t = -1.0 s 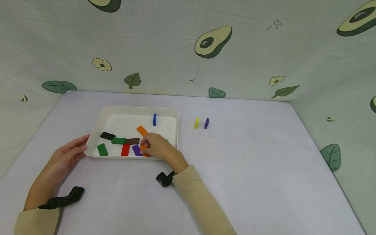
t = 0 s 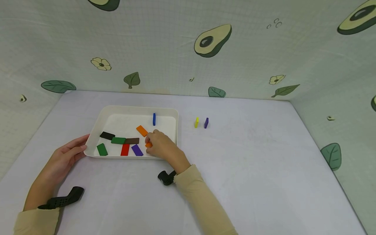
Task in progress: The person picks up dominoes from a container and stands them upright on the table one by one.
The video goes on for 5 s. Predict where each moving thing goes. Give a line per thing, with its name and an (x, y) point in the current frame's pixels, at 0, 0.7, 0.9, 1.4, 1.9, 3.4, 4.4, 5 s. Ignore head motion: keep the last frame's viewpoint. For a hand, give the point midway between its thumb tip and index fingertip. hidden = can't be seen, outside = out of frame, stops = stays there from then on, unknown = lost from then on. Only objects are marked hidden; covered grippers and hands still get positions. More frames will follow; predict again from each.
orange domino: (149, 146) (150, 145) (150, 145) (155, 141) (163, 136) (194, 118) (214, 117) (218, 119)
right hand: (146, 148) (147, 148) (148, 147) (152, 143) (160, 138) (194, 117) (216, 115) (220, 116)

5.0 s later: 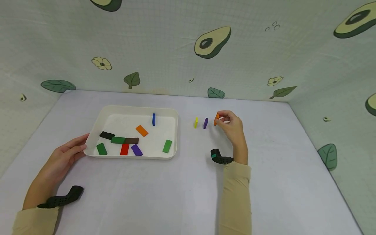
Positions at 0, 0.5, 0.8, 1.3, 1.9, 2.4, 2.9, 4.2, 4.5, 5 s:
right hand: (219, 117) (219, 120) (218, 121) (219, 122) (218, 122) (218, 122) (218, 122) (215, 111) (208, 110) (187, 112)

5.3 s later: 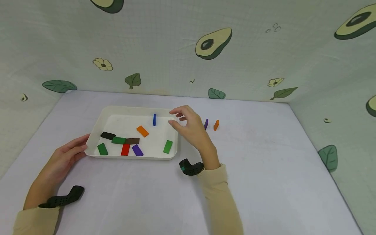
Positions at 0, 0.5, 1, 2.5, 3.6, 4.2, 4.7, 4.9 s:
green domino: (119, 140) (119, 140) (119, 140) (119, 140) (120, 139) (123, 138) (129, 141) (135, 140)
right hand: (170, 118) (144, 127) (132, 133) (119, 141) (122, 140) (123, 137) (129, 140) (134, 140)

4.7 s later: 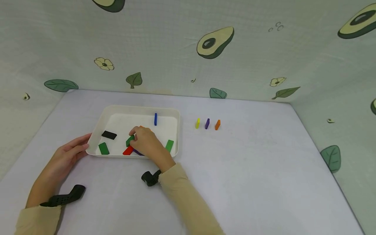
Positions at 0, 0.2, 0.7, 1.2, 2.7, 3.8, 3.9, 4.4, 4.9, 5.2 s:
green domino: (130, 140) (136, 139) (148, 136) (157, 131) (202, 116) (229, 120) (230, 120) (230, 124) stops
red domino: (128, 151) (133, 150) (140, 150) stops
purple domino: (139, 153) (143, 152) (152, 152) stops
right hand: (130, 140) (135, 140) (147, 136) (156, 130) (206, 116) (234, 118) (234, 119) (234, 123) (232, 124) (231, 123)

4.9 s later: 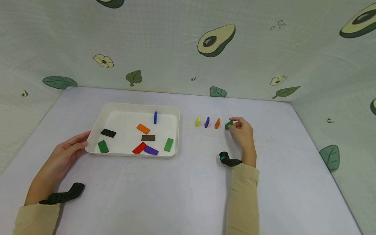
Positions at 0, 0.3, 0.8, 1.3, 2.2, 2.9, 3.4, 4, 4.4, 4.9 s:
right hand: (233, 123) (231, 122) (230, 122) (230, 122) (229, 122) (232, 119) (225, 115) (212, 113) (201, 115) (183, 120)

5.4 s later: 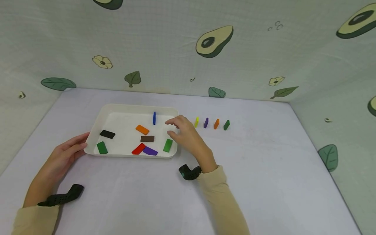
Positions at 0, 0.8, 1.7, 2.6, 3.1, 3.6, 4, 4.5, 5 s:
brown domino: (147, 138) (147, 138) (147, 138) (147, 140) (147, 140) (148, 139) (149, 139) (154, 135) (164, 126)
right hand: (167, 129) (151, 136) (150, 140) (151, 143) (151, 143) (151, 140) (151, 139) (155, 136) (167, 126)

